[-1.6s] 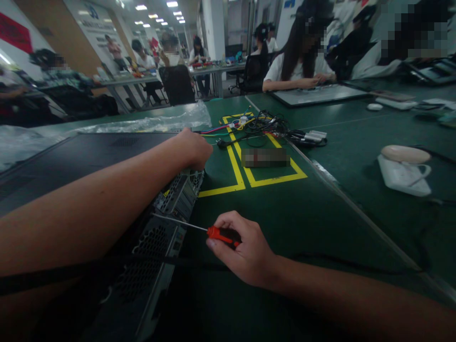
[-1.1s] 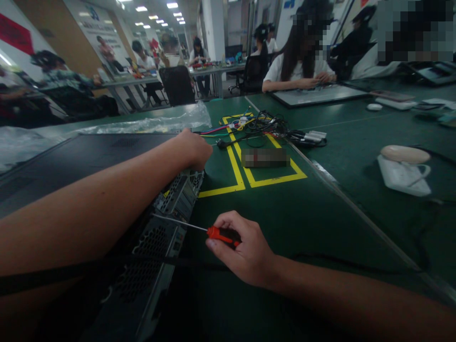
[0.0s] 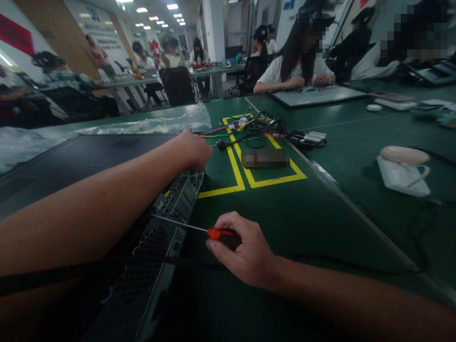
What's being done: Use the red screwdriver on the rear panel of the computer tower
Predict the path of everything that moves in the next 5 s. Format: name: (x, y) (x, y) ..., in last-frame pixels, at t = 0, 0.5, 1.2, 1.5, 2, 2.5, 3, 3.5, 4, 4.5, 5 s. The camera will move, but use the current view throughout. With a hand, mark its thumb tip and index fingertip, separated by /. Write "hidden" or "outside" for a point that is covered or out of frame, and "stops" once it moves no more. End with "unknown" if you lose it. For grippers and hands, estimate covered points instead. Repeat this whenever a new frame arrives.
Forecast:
red and black screwdriver: (213, 234) (213, 234) (213, 235) (215, 236) (218, 228) stops
left hand: (200, 163)/(202, 161) (200, 163)/(203, 160) (199, 165)/(206, 158) (199, 166)/(208, 157) (199, 166)/(206, 159) (201, 164)/(203, 158) (201, 163)/(199, 164) (201, 163)/(200, 162) (200, 167)/(211, 154) (200, 167)/(208, 154) (201, 164)/(206, 157)
right hand: (210, 243)/(215, 234) (209, 243)/(215, 234) (211, 244)/(209, 233) (215, 246)/(217, 240) (219, 236)/(215, 224) (213, 233)/(213, 221) (210, 236)/(210, 223) (212, 235)/(211, 223) (215, 232)/(212, 220) (215, 233)/(214, 221) (213, 235)/(214, 223)

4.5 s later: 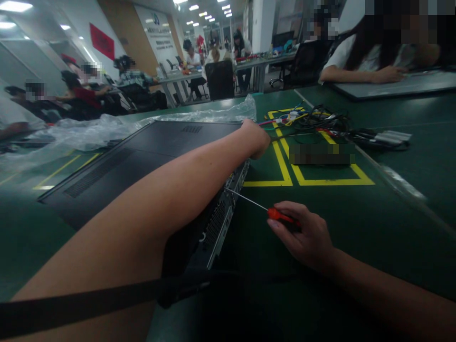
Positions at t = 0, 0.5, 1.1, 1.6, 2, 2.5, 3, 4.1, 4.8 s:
left hand: (252, 158)/(258, 147) (252, 156)/(255, 150) (252, 155)/(246, 154) (251, 156)/(249, 154) stops

